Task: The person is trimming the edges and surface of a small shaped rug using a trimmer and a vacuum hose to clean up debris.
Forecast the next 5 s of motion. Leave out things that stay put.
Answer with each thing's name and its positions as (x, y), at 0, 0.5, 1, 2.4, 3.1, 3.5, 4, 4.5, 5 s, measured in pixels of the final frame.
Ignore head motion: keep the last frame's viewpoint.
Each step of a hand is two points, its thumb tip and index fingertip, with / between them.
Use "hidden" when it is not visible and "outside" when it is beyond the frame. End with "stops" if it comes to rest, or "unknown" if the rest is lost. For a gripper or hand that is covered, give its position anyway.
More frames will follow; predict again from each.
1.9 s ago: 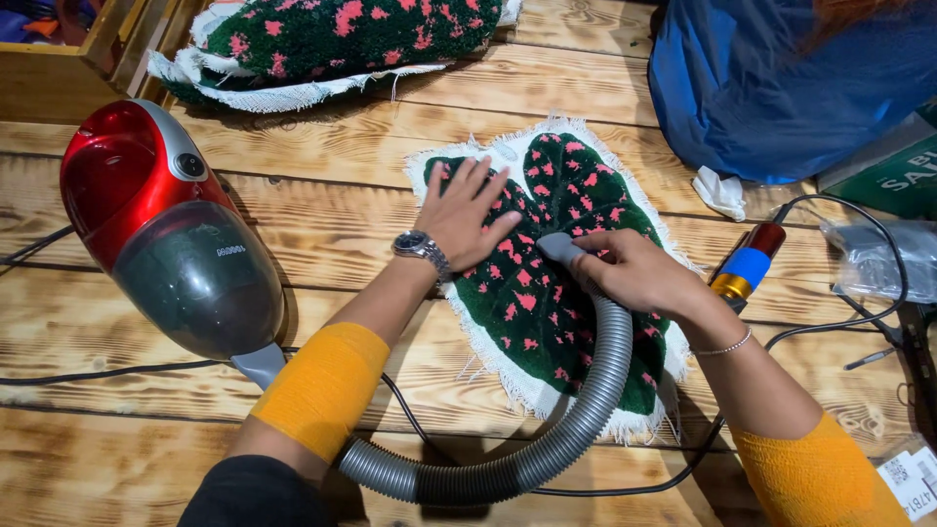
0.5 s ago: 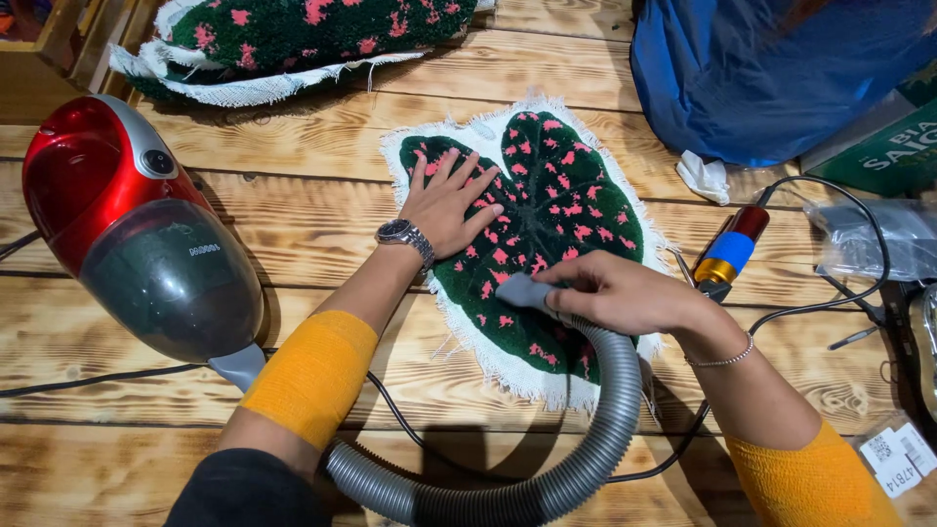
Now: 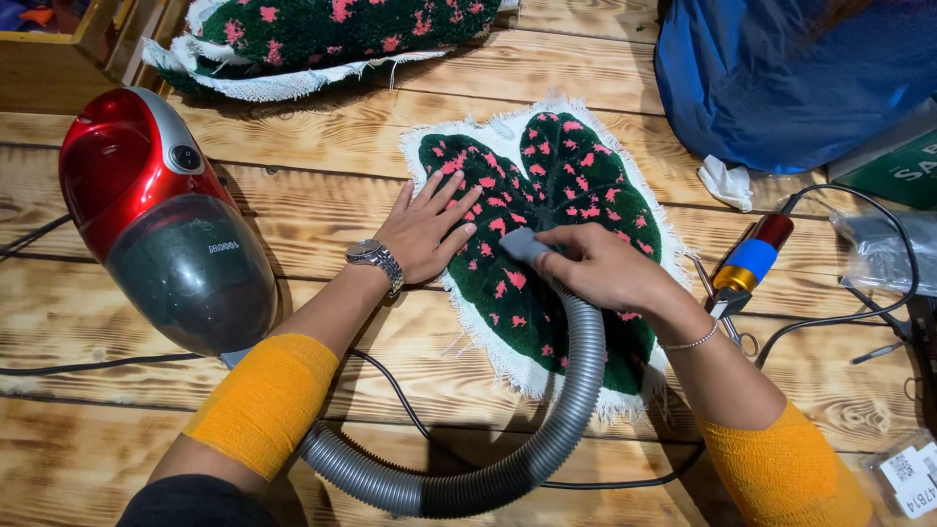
grey ribbed vacuum hose with nozzle: (583, 378) (567, 377) (558, 377) (544, 359) (403, 374) (372, 379) (372, 373) (367, 360) (365, 364)
maroon, blue and gold electric trimmer: (751, 261) (751, 261) (751, 261) (751, 261) (751, 252) (664, 211) (575, 193) (550, 193) (547, 191)
left hand: (471, 230)/(478, 188) (468, 226)/(478, 184) (462, 221)/(480, 186) (508, 220)/(494, 234) (447, 244)/(454, 269) (438, 253)/(439, 278) stops
right hand: (540, 260)/(535, 243) (526, 262)/(521, 244) (508, 266)/(507, 244) (528, 287)/(533, 249) (748, 241)/(759, 264) (705, 166)/(662, 201) (600, 157)/(595, 177) (546, 172)/(551, 186) (538, 170)/(549, 186)

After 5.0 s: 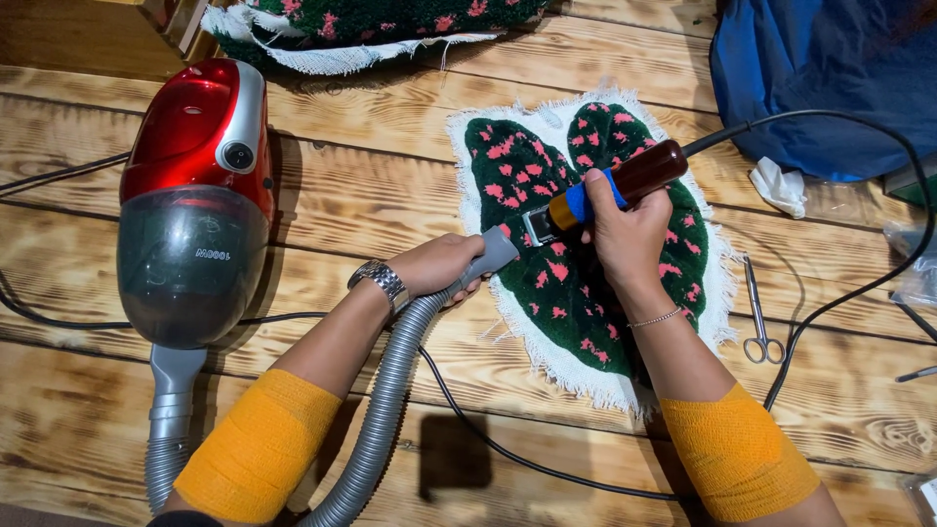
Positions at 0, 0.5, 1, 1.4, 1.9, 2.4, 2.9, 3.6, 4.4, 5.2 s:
grey ribbed vacuum hose with nozzle: (398, 353) (386, 354) (379, 354) (371, 353) (368, 355) (366, 355) (363, 356) (421, 316) (444, 320) (390, 348)
maroon, blue and gold electric trimmer: (603, 193) (590, 197) (595, 193) (580, 194) (558, 195) (565, 192) (569, 186) (650, 188) (687, 200) (684, 198)
left hand: (483, 244)/(480, 276) (471, 249)/(474, 280) (463, 250)/(466, 281) (456, 248)/(460, 279) (452, 249)/(455, 280) (450, 249)/(453, 280) (449, 248)/(452, 278) (501, 209)/(504, 241) (548, 217)/(526, 245) (504, 272)/(480, 301)
right hand: (590, 170)/(598, 188) (580, 175)/(591, 187) (587, 168)/(594, 183) (573, 171)/(587, 178) (549, 173)/(562, 184) (555, 170)/(571, 174) (559, 162)/(575, 164) (667, 157)/(664, 175) (698, 187)/(686, 196) (692, 184)/(682, 188)

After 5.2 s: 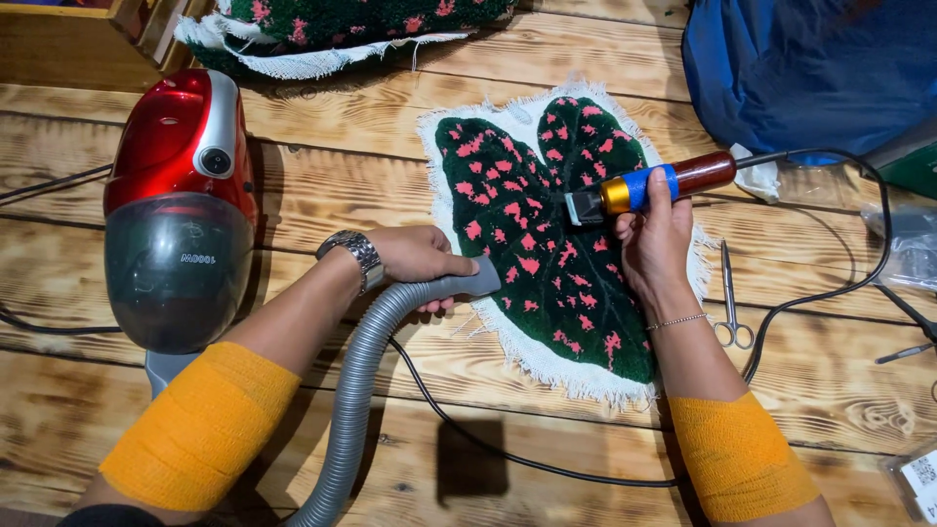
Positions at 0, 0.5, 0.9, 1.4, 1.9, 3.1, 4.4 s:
grey ribbed vacuum hose with nozzle: (366, 344) (466, 345) (443, 370) (382, 398) (406, 355) (453, 354) (396, 348)
maroon, blue and gold electric trimmer: (649, 186) (654, 189) (650, 188) (649, 188) (649, 190) (683, 209) (614, 206)
left hand: (477, 266)/(455, 295) (551, 226)/(537, 257) (538, 273)/(512, 307) (493, 314)/(469, 334) (505, 265)/(491, 296) (517, 237)/(511, 253) (497, 262)/(471, 277)
right hand: (661, 172)/(654, 177) (668, 175)/(658, 181) (668, 173)/(656, 182) (666, 173)/(652, 182) (670, 173)/(652, 179) (703, 199)/(681, 201) (606, 201)/(616, 197)

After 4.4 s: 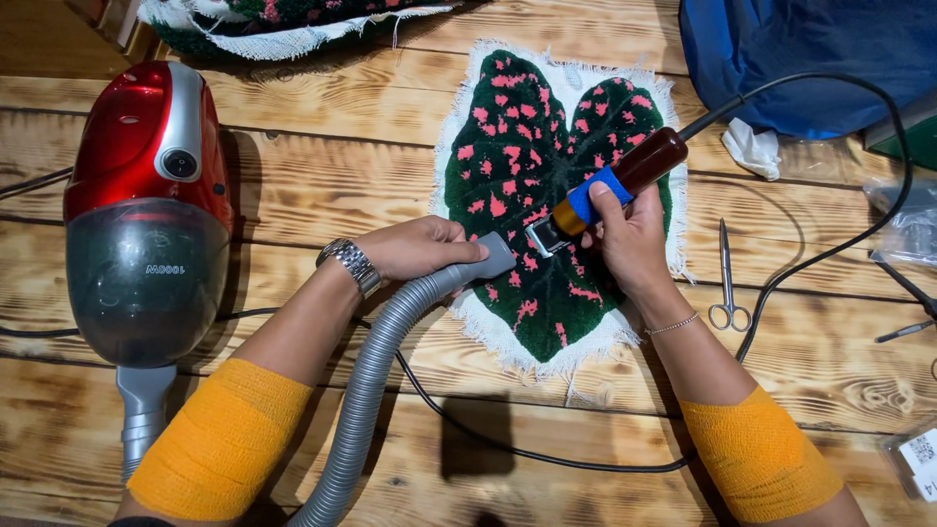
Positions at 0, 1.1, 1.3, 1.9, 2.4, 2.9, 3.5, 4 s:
grey ribbed vacuum hose with nozzle: (382, 344) (370, 350) (371, 350) (361, 351) (358, 354) (357, 355) (352, 353) (342, 350)
maroon, blue and gold electric trimmer: (606, 190) (591, 192) (585, 194) (606, 172) (598, 173) (579, 175) (576, 169) (558, 174)
left hand: (485, 252)/(458, 268) (471, 262)/(449, 278) (471, 262)/(449, 278) (460, 262)/(438, 280) (459, 264)/(437, 280) (458, 263)/(437, 279) (452, 260)/(432, 278) (439, 254)/(426, 273)
right hand: (598, 185)/(608, 180) (582, 187)/(594, 176) (575, 188)/(586, 177) (598, 163)/(612, 158) (584, 167)/(596, 157) (570, 169)/(582, 156) (563, 165)/(575, 152) (547, 169)/(558, 155)

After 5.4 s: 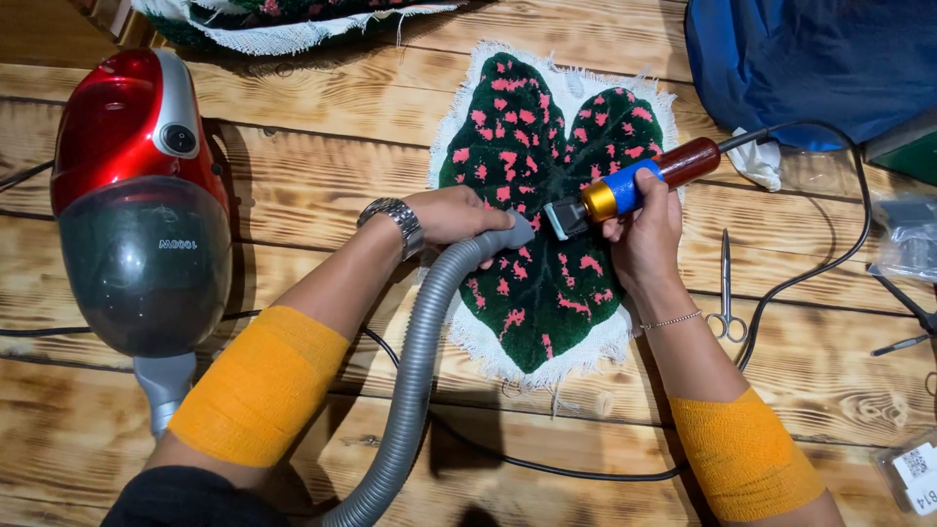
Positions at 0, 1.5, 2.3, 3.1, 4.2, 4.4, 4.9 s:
grey ribbed vacuum hose with nozzle: (422, 329) (356, 368) (353, 373) (344, 374) (337, 379) stops
maroon, blue and gold electric trimmer: (631, 186) (595, 229) (592, 236) (582, 238) (575, 239) (570, 241) (556, 246)
left hand: (513, 220)/(491, 253) (471, 287)/(442, 299) (468, 293)/(443, 304) (459, 294)/(437, 306) (450, 298)/(427, 312) stops
right hand: (649, 170)/(640, 175) (595, 224)/(599, 219) (589, 231)/(592, 225) (582, 231)/(587, 230) (570, 231)/(577, 231) (566, 233)/(574, 231) (552, 239)/(563, 233)

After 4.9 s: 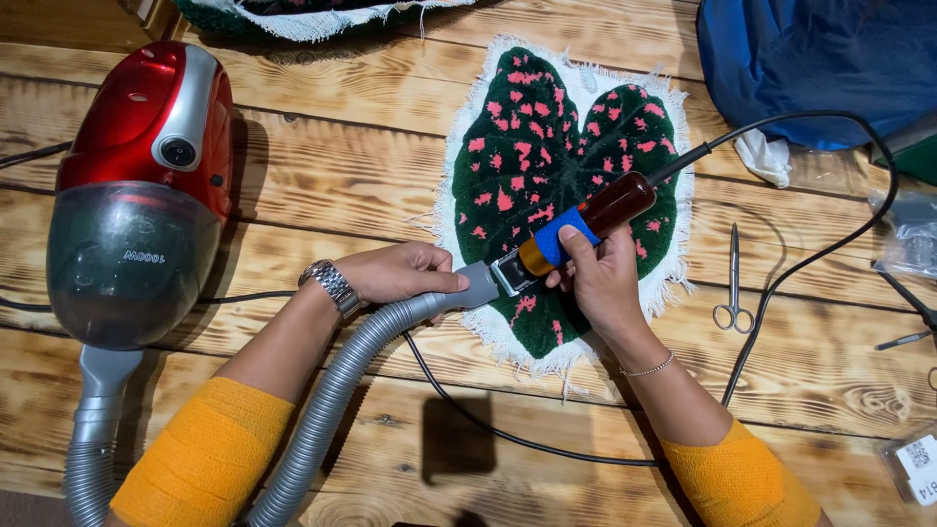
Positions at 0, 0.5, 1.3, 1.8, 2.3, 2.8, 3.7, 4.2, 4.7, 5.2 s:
grey ribbed vacuum hose with nozzle: (351, 359) (343, 365) (340, 368) (355, 356) (371, 362) (376, 336) (438, 336) (377, 321) (409, 313) (411, 309)
maroon, blue and gold electric trimmer: (571, 233) (584, 236) (575, 245) (634, 214) (646, 214) (695, 212) (697, 227) (719, 231) (754, 240) (755, 245)
left hand: (464, 283)/(442, 295) (456, 290)/(430, 300) (455, 293)/(428, 301) (467, 269)/(439, 282) (481, 279)/(449, 293) (476, 249)/(450, 266) (510, 234)/(482, 249) (445, 207)/(419, 224) (456, 192)/(437, 216) (456, 186)/(440, 216)
right hand: (567, 226)/(577, 221) (580, 233)/(589, 227) (563, 248)/(572, 239) (636, 205)/(631, 209) (663, 198)/(650, 204) (717, 197)/(697, 203) (716, 213)/(696, 220) (737, 217)/(715, 222) (798, 224)/(754, 233) (815, 230)/(756, 237)

